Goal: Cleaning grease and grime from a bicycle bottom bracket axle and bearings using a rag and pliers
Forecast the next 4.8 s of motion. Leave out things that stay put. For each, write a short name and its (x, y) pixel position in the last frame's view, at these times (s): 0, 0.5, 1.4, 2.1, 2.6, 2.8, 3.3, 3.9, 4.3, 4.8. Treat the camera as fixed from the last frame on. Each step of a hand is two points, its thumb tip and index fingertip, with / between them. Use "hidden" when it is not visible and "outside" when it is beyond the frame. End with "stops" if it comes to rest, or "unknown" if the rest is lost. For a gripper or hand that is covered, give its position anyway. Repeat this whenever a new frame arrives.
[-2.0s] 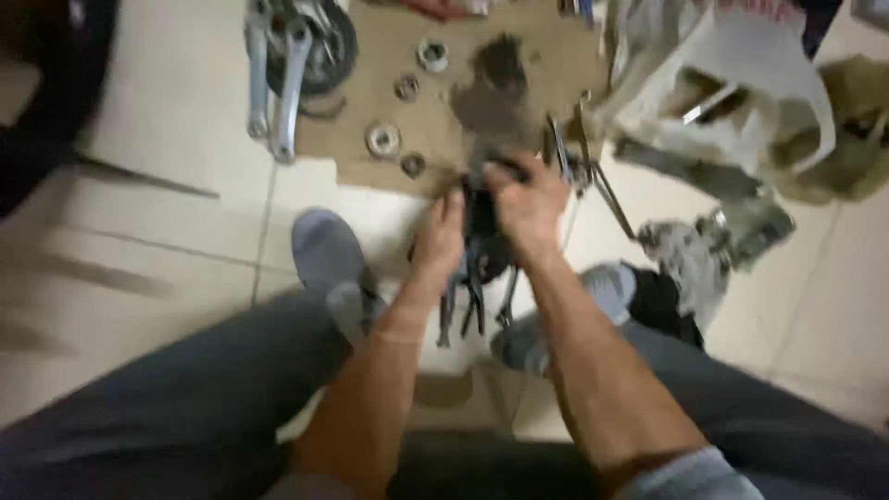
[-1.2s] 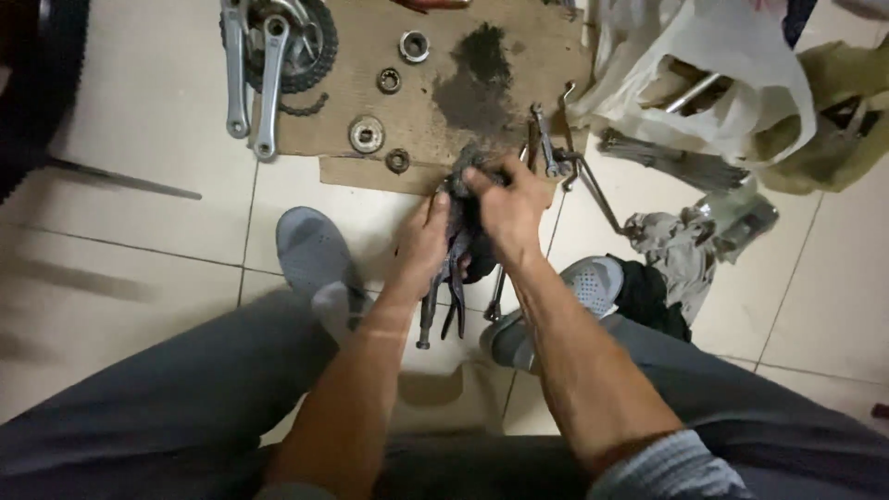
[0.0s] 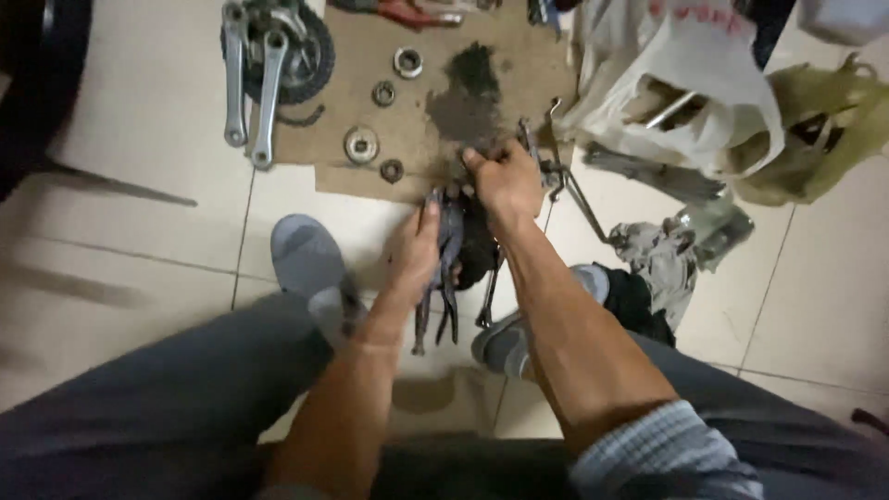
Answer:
steel wool scrubber: (483, 150) (482, 164) (458, 181) (562, 188) (542, 230) (542, 224) (529, 250) stops
flat metal file: hidden hidden (526, 177) (526, 177) (526, 177) (526, 177) (520, 168) (526, 147) (455, 160) (375, 194)
left hand: (432, 199)/(436, 204) (439, 201)/(435, 209) (437, 207)/(447, 215) (438, 214)/(442, 220) (439, 208)/(439, 213) (441, 205)/(441, 213) (431, 213)/(438, 226) (449, 212)/(451, 226) (438, 188)/(441, 198) (439, 188)/(440, 203)
right hand: (467, 156)/(481, 161) (476, 166)/(490, 169) (451, 189)/(460, 177) (568, 194)/(579, 199) (555, 235)/(558, 231) (548, 238)/(553, 226) (532, 220)/(528, 220) (524, 214)/(535, 194) (479, 234)/(493, 201) (470, 263)/(469, 234)

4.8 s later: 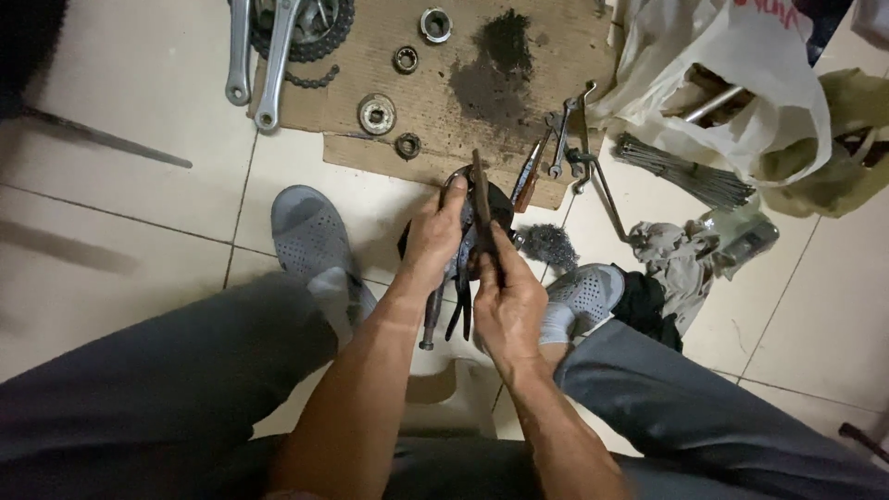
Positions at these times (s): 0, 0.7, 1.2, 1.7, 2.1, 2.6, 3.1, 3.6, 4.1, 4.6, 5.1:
locking pliers: (457, 261) (462, 260) (457, 259) (457, 258) (456, 253) (451, 251) (425, 195) (393, 211) stops
flat metal file: (483, 204) (494, 212) (472, 199) (474, 212) (455, 251) (465, 216) (508, 234) (538, 282) (516, 267) (511, 252) (500, 256)
left hand: (464, 172)/(459, 187) (470, 180)/(468, 191) (465, 175)/(464, 188) (460, 177)/(452, 190) (456, 182)/(456, 196) (456, 178)/(453, 201) (467, 213)/(435, 148) (440, 190)/(436, 166) (436, 189)/(437, 161) stops
right hand: (491, 257)/(493, 225) (497, 239)/(493, 208) (497, 214)/(491, 187) (493, 214)/(488, 188) (501, 238)/(499, 211) (501, 206)/(503, 176) (506, 221)/(499, 200) (511, 246)/(508, 220) (506, 242)/(505, 220) (506, 233)/(503, 209) (503, 236)/(500, 214)

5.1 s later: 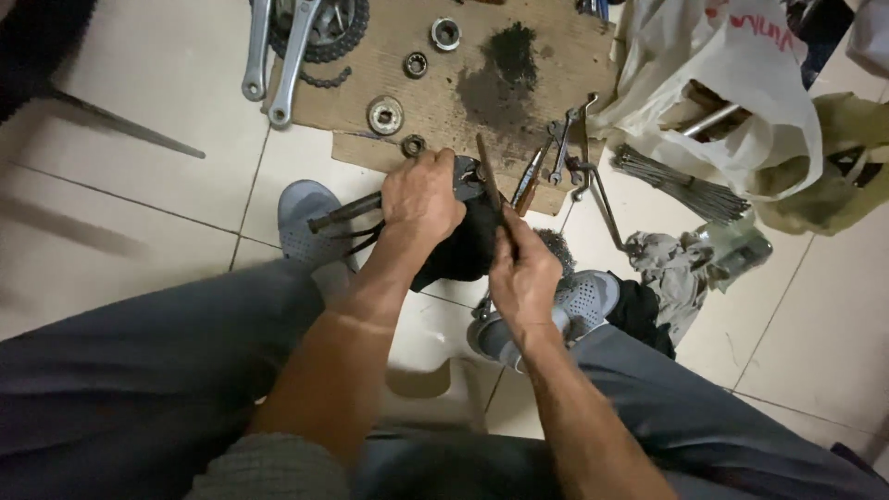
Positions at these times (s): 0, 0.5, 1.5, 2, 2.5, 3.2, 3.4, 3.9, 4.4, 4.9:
flat metal file: (492, 186) (484, 179) (482, 181) (488, 168) (489, 166) (483, 178) (504, 165) (495, 163) (496, 174) (489, 170)
left hand: (443, 189)/(447, 159) (445, 187)/(448, 159) (446, 194)/(445, 174) (452, 203)/(444, 177) (447, 199)/(443, 173) (446, 197)/(442, 171) (443, 199)/(441, 173) (453, 206)/(446, 175) (445, 195)/(449, 172) (439, 192)/(448, 169)
right hand: (503, 233)/(501, 212) (498, 230)/(495, 207) (488, 228)/(492, 207) (496, 212)/(499, 193) (500, 201)/(500, 184) (494, 223)/(494, 205) (514, 195)/(514, 177) (495, 204)/(498, 184) (501, 226)/(504, 204) (494, 221)/(494, 198)

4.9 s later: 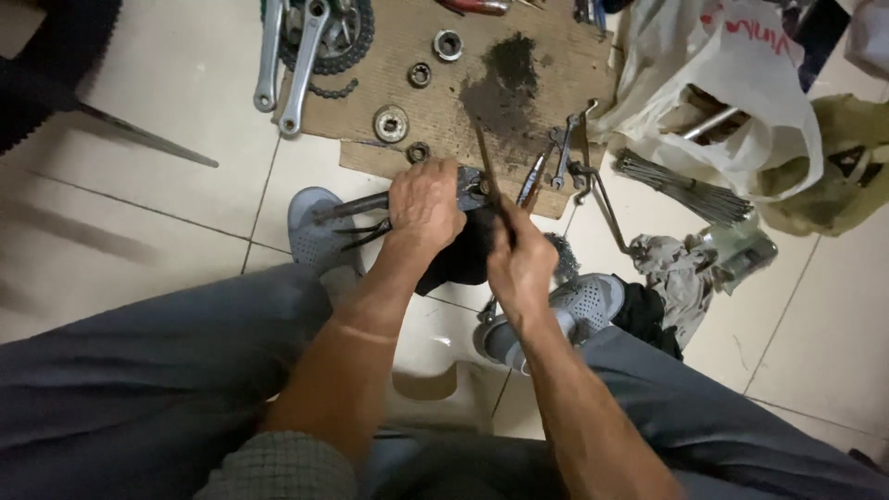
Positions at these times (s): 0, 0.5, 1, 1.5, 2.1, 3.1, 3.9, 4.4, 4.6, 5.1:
flat metal file: (490, 174) (492, 186) (489, 185) (495, 180) (503, 181) (498, 194) (499, 193) (498, 200) stops
left hand: (442, 196)/(450, 174) (447, 198)/(453, 176) (453, 190)/(453, 177) (447, 189)/(452, 176) (447, 201)/(449, 183) (453, 210)/(453, 179) (455, 210)/(453, 186) (451, 206)/(450, 181) stops
right hand: (496, 223)/(496, 200) (500, 235)/(500, 215) (499, 234)/(498, 214) (499, 220)/(502, 198) (509, 230)/(512, 211) (497, 239)/(501, 221) (497, 239)/(501, 222) (503, 245)/(509, 224) (506, 249)/(510, 228) (504, 248)/(505, 230)

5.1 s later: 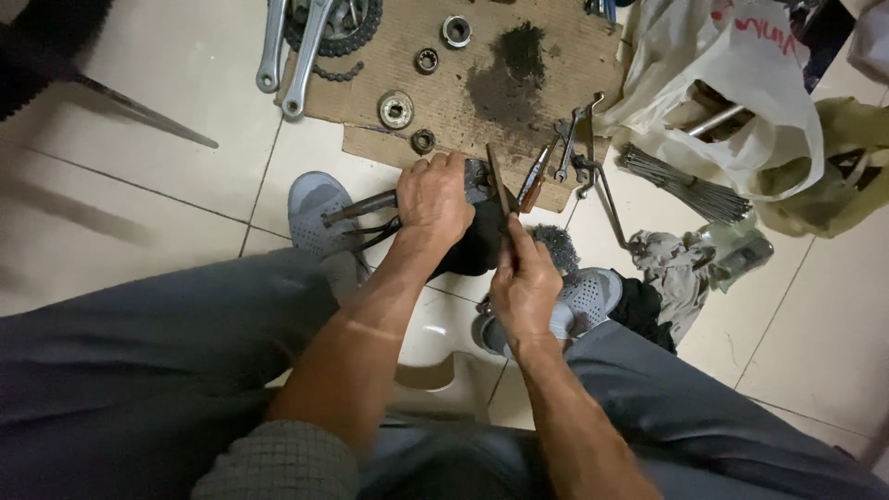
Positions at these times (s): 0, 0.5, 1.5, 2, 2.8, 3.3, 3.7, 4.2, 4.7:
locking pliers: (404, 203) (407, 203) (408, 210) (409, 213) (406, 208) (403, 208) (404, 210) (417, 229) (439, 235)
bottom bracket axle: (488, 178) (490, 177) (488, 178) (489, 182) (486, 177) (480, 178) (482, 178) (482, 197) (470, 165)
flat metal file: (499, 192) (500, 187) (501, 176) (501, 173) (501, 176) (494, 169) (501, 163) (520, 208) (513, 235)
left hand: (455, 190)/(456, 160) (455, 189)/(458, 166) (457, 196)/(456, 174) (456, 196)/(457, 178) (456, 195)/(454, 172) (455, 196)/(450, 166) (453, 192)/(451, 175) (481, 229)/(448, 190) (484, 205)/(467, 199)
right hand: (507, 239)/(509, 221) (507, 235)/(507, 213) (504, 225)/(505, 205) (509, 216)/(510, 199) (499, 224)/(506, 205) (493, 214)/(499, 194) (493, 208)/(499, 192) (497, 238)/(505, 232) (552, 249)/(591, 232)

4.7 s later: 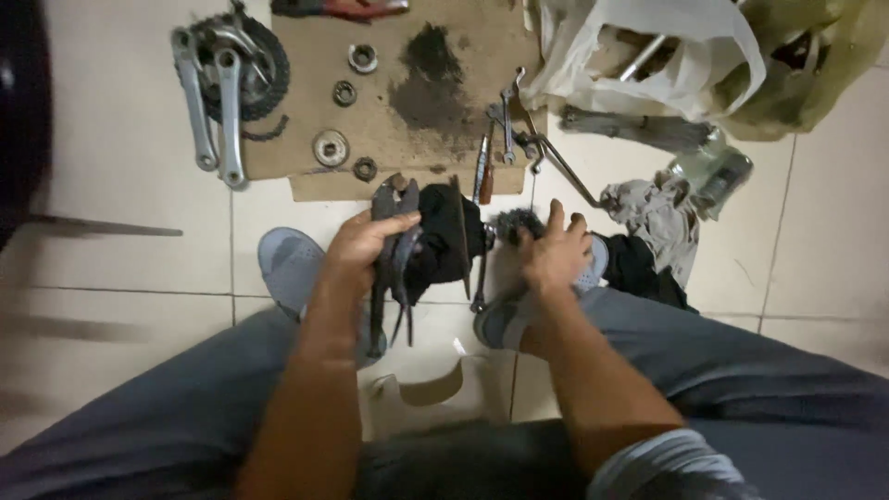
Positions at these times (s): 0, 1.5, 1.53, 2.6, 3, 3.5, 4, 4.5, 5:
locking pliers: (390, 258) (484, 253) (469, 256) (472, 252) (475, 248) (477, 243) (479, 234) (461, 225) (467, 224)
bottom bracket axle: (399, 183) (509, 130) (487, 129) (492, 126) (494, 124) (498, 113) (488, 109) (398, 112) (391, 107)
steel wool scrubber: (518, 226) (658, 82) (613, 108) (559, 128) (592, 128) (655, 107) (583, 76) (517, 108) (528, 131)
left hand: (423, 218)/(409, 215) (502, 165)/(513, 192) (492, 160)/(506, 189) (484, 155)/(490, 178) (492, 153)/(496, 177) (486, 140)/(494, 164) (469, 142)/(481, 157) (471, 152)/(477, 134) (472, 159)/(458, 111)
right hand: (524, 233)/(556, 204) (574, 82)/(615, 17) (548, 101)/(583, 48) (514, 105)/(534, 93) (525, 113)/(539, 105) (565, 78)/(575, 61) (526, 44)/(533, 33) (503, 65)/(507, 74) (514, 79)/(515, 80)

